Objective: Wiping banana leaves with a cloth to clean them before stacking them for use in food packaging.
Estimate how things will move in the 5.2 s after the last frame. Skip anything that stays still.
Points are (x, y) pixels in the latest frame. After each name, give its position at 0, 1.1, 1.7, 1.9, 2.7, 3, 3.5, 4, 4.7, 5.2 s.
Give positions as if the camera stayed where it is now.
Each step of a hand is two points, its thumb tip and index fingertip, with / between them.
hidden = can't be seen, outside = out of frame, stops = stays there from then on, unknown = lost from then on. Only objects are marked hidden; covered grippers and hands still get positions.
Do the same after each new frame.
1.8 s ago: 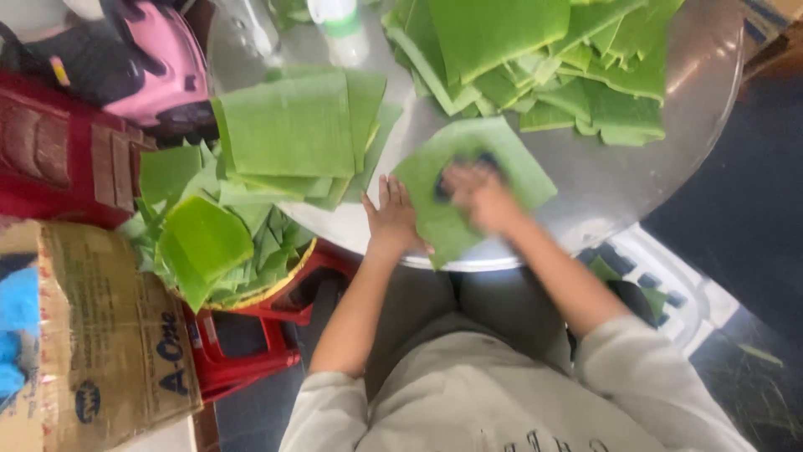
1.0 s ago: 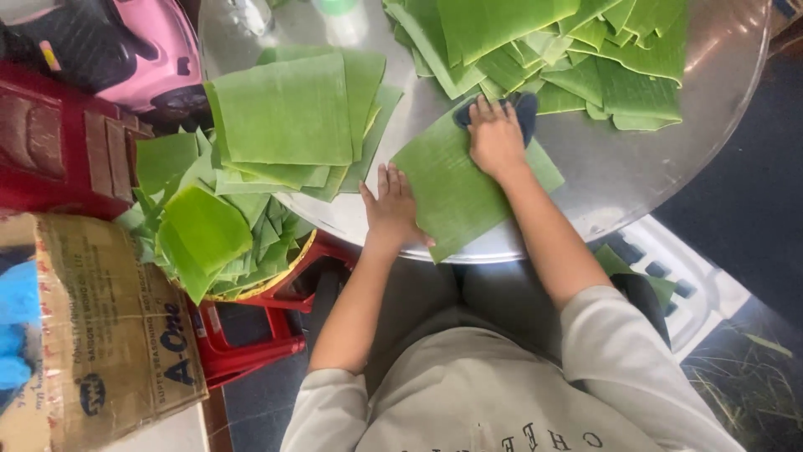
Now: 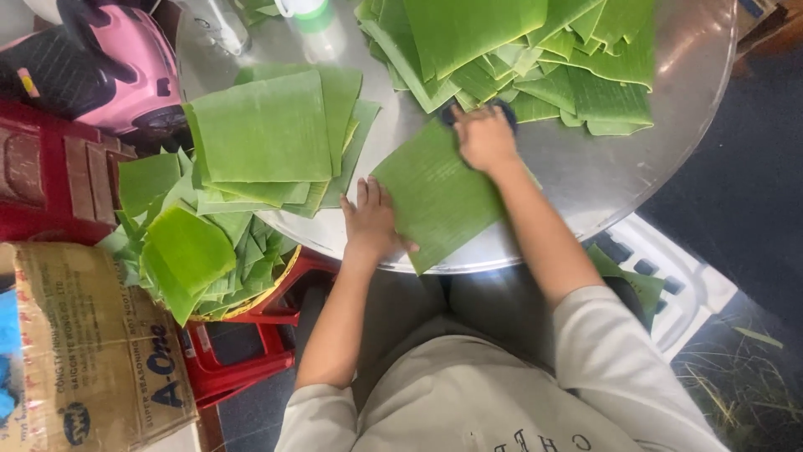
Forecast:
dark blue cloth: (482, 118) (514, 154) (557, 218) (557, 215) (560, 220) (561, 215) (565, 212) (586, 214) (405, 179) (420, 222)
banana leaf piece: (452, 191) (444, 183) (306, 119) (267, 137) (271, 140) (273, 151) stops
banana leaf piece: (474, 20) (474, 20) (474, 20) (474, 20) (474, 20) (474, 20) outside (447, 188) stops
left hand: (413, 247)/(382, 188) (392, 163)/(388, 159) (221, 150)/(215, 146) (208, 171)/(177, 171) (315, 128)/(312, 128) (442, 86)/(437, 68) (446, 70)/(450, 68) (395, 261)/(398, 260) (379, 261)/(374, 249) (376, 261)/(375, 251)
right hand: (448, 134)/(444, 126) (482, 172)/(479, 156) (534, 225)/(526, 216) (540, 224)/(529, 214) (532, 231)/(524, 219) (533, 230)/(526, 218) (538, 225)/(530, 214) (565, 233)/(557, 217) (380, 207)/(376, 197) (401, 258)/(389, 248)

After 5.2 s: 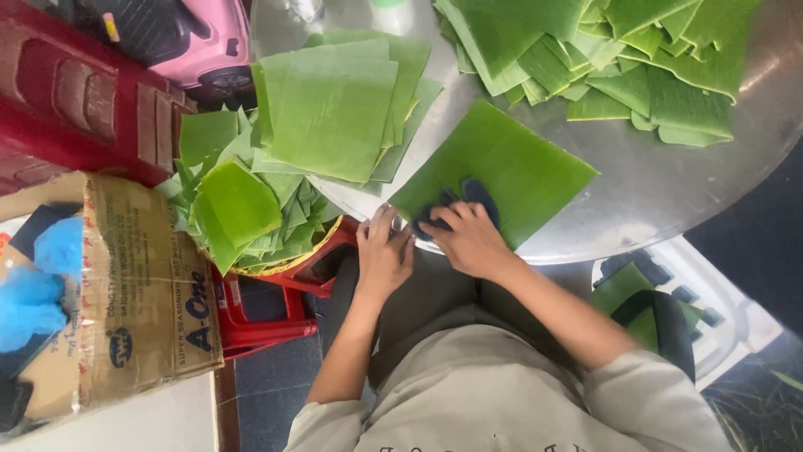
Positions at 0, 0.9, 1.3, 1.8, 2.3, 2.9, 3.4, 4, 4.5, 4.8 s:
dark blue cloth: (462, 207) (529, 173) (463, 140) (549, 151) (616, 240) (694, 245) (502, 204) (481, 154) (470, 141) (474, 143)
banana leaf piece: (494, 178) (490, 182) (493, 184) (486, 188) (490, 187) (611, 104) (552, 217) (523, 166) (517, 164) (516, 164)
left hand: (412, 239)/(412, 230) (434, 232)/(413, 218) (433, 238)/(412, 223) (424, 222)/(409, 218) (409, 184)/(402, 178) (498, 200)/(510, 196) (464, 258)/(458, 244) (453, 236)/(446, 215) (453, 231)/(444, 214) (433, 176)/(429, 142)
right hand: (437, 240)/(426, 229) (491, 195)/(491, 183) (441, 171)/(439, 168) (524, 154)/(527, 137) (628, 237)/(622, 232) (738, 232)/(735, 207) (504, 205)/(505, 193) (452, 162)/(453, 145) (449, 158)/(431, 146) (452, 159)/(446, 154)

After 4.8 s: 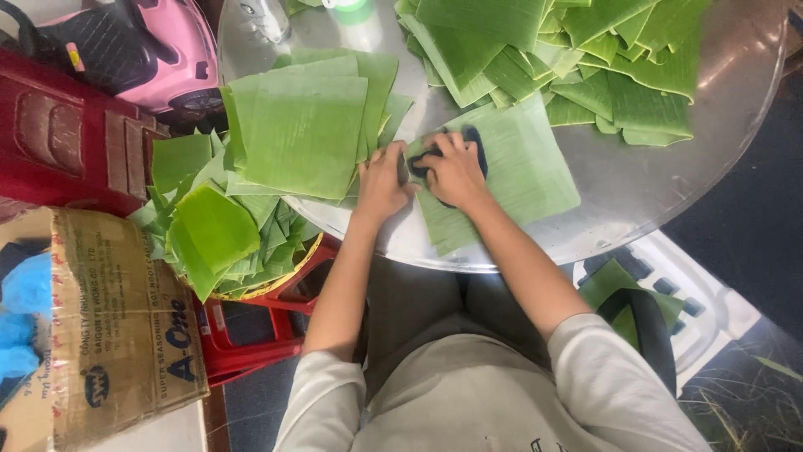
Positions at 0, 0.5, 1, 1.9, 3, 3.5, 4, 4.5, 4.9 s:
dark blue cloth: (452, 153) (454, 158) (468, 195) (441, 144) (476, 216) (494, 223) (462, 217) (559, 165) (479, 176)
left hand: (414, 188)/(407, 154) (417, 189)/(400, 135) (421, 198)/(411, 154) (390, 183)/(377, 127) (436, 253)/(410, 175) (432, 255)/(411, 173) stops
right hand: (431, 170)/(425, 165) (438, 178)/(418, 178) (456, 220)/(440, 234) (412, 159)/(412, 138) (460, 242)/(446, 246) (471, 246)/(457, 244) (447, 245)/(428, 239) (535, 174)/(521, 160) (464, 190)/(447, 183)

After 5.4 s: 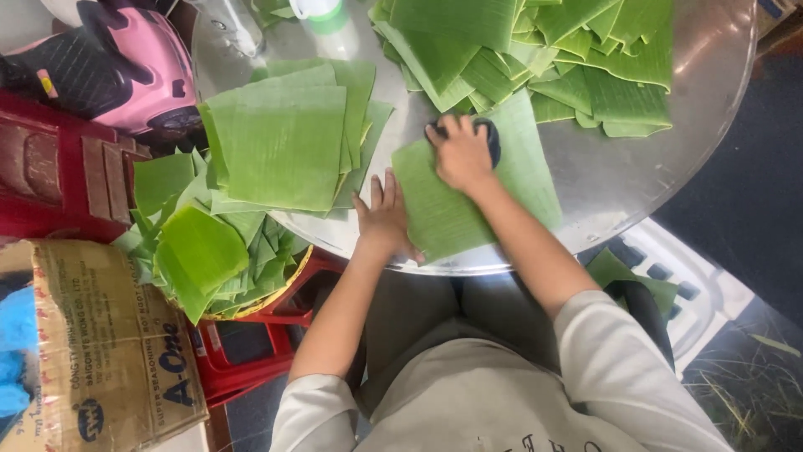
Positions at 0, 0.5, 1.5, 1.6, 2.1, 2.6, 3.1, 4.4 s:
dark blue cloth: (467, 138) (464, 136) (530, 121) (505, 133) (532, 117) (543, 146) (473, 149) (537, 128)
left hand: (422, 265)/(398, 183) (422, 264)/(398, 185) (423, 265)/(400, 186) (423, 266)/(399, 186) (419, 264)/(399, 189) (417, 263)/(399, 187) (418, 265)/(400, 187) (420, 226)/(400, 178)
right hand: (438, 164)/(424, 144) (442, 177)/(423, 163) (491, 146)/(476, 124) (490, 150)/(470, 133) (508, 140)/(488, 120) (512, 161)/(500, 139) (455, 180)/(434, 158) (508, 148)/(494, 125)

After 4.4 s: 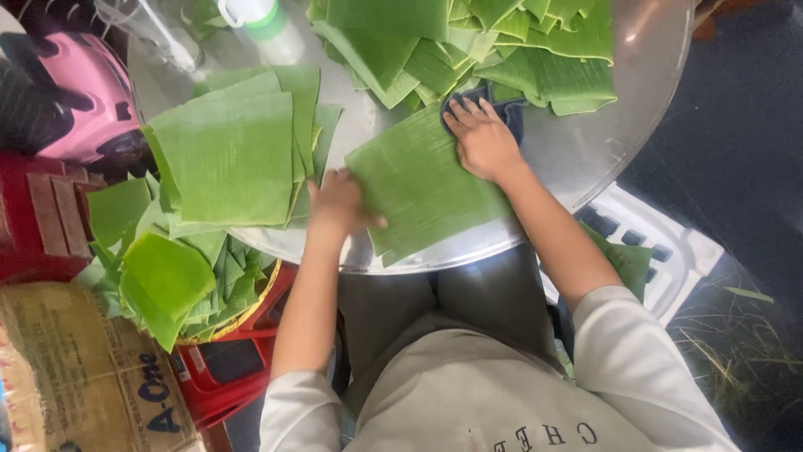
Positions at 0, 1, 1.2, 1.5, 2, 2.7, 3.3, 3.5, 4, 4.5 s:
dark blue cloth: (487, 116) (440, 231) (509, 220) (634, 221) (392, 188) (420, 203) (297, 198) (312, 190) (553, 181) (667, 170)
banana leaf piece: (430, 180) (432, 172) (418, 135) (446, 162) (420, 187) (326, 140) (360, 193) (359, 195) (227, 127) (233, 164)
left hand: (381, 228)/(356, 182) (345, 151)/(349, 150) (314, 126)/(328, 121) (380, 278)/(385, 267) (377, 285)/(386, 280) (193, 134)/(199, 134) (265, 195)/(265, 190) (266, 192)/(268, 188) (111, 179)/(110, 168) (422, 111)/(407, 96)
right hand: (461, 139)/(444, 117) (436, 249)/(422, 253) (536, 220)/(508, 223) (641, 226)/(637, 219) (383, 208)/(361, 208) (398, 218)/(398, 213) (306, 245)/(280, 206) (324, 231)/(302, 194) (571, 187)/(565, 165) (709, 177)/(687, 140)

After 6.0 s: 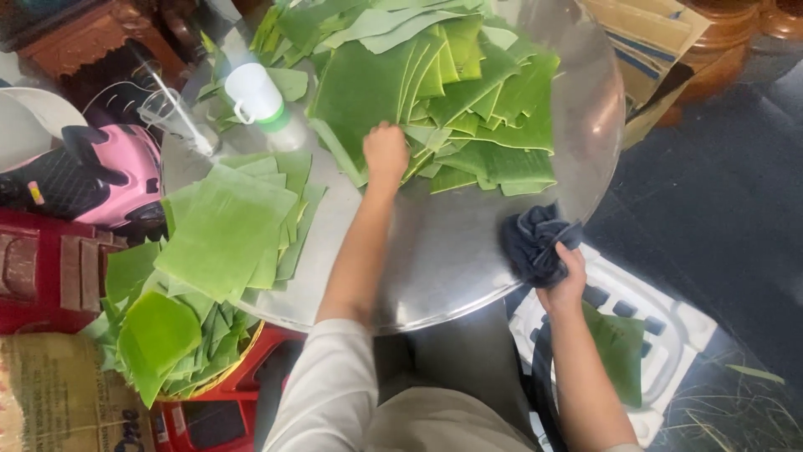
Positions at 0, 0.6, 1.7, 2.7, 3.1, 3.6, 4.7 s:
dark blue cloth: (540, 245) (484, 266) (324, 248) (346, 284) (466, 242) (496, 258) (444, 265)
banana leaf piece: (360, 100) (373, 240) (373, 252) (379, 250) (377, 252) (377, 252) (382, 259)
left hand: (395, 146)/(395, 141) (333, 326)/(340, 317) (316, 336)/(319, 326) (317, 327)/(320, 321) (328, 326)/(325, 315) (329, 318)/(326, 304) (334, 348)/(342, 335)
right hand: (555, 241)/(557, 223) (477, 273)/(498, 258) (336, 274)/(315, 259) (355, 305)/(339, 280) (465, 263)/(455, 240) (509, 270)/(499, 250) (457, 276)/(444, 263)

